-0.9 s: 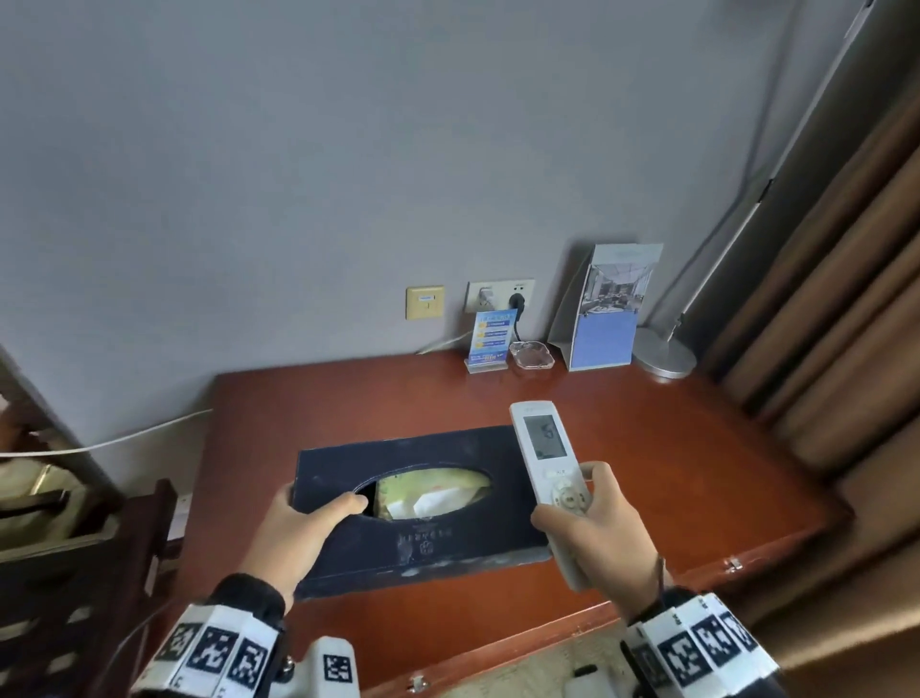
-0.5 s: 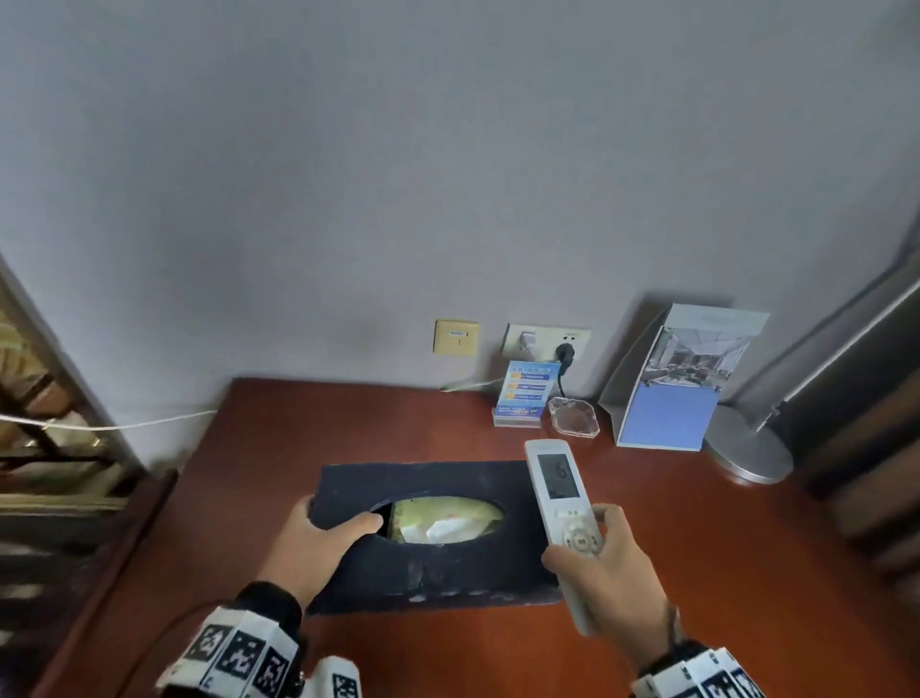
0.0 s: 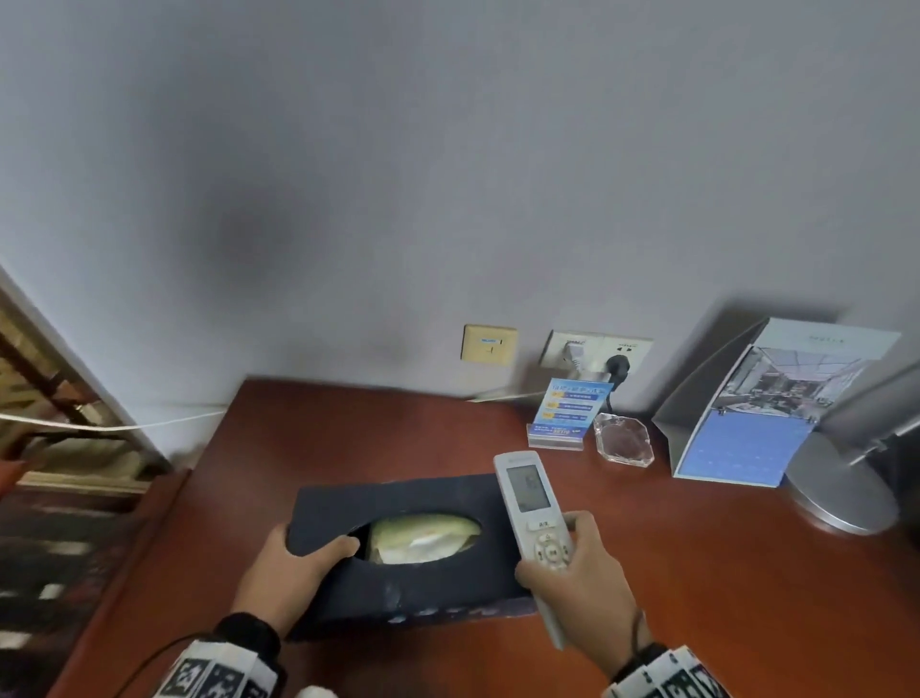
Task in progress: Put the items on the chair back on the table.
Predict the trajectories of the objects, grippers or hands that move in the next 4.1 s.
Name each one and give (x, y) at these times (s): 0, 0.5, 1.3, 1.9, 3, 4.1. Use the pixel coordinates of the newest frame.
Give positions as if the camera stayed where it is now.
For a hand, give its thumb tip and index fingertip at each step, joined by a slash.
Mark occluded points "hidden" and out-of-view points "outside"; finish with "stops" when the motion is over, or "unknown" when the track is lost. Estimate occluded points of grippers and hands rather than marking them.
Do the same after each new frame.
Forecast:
dark blue tissue box: (410, 551) (399, 444) (398, 424) (389, 413) (390, 419) (396, 404)
white remote control: (539, 538) (513, 439) (500, 427) (485, 421) (482, 419) (517, 423)
left hand: (352, 541)/(322, 527) (353, 426)/(320, 420) (365, 402)/(341, 407) (360, 393)/(342, 393) (361, 394)/(335, 389) (602, 463)/(592, 443)
right hand: (518, 567)/(543, 533) (498, 477)/(526, 461) (485, 461)/(516, 452) (473, 453)/(510, 440) (469, 439)/(509, 431) (646, 464)/(654, 455)

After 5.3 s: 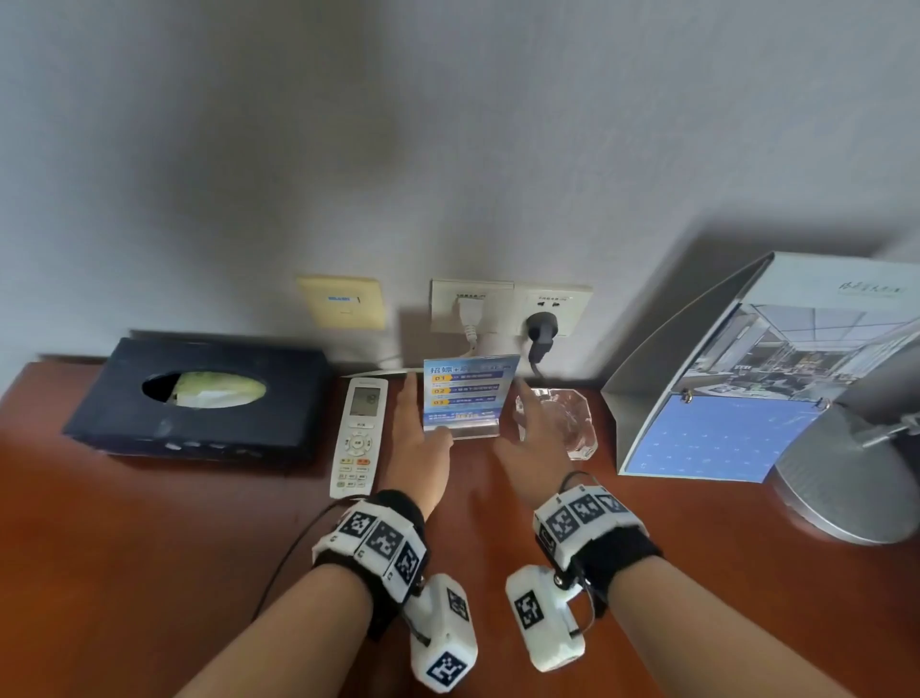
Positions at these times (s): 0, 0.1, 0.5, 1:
left hand: (446, 432)/(417, 372) (446, 432)/(432, 367) (443, 426)/(433, 364) (406, 446)/(405, 401)
right hand: (497, 436)/(497, 386) (477, 436)/(491, 379) (485, 457)/(500, 388) (509, 487)/(517, 429)

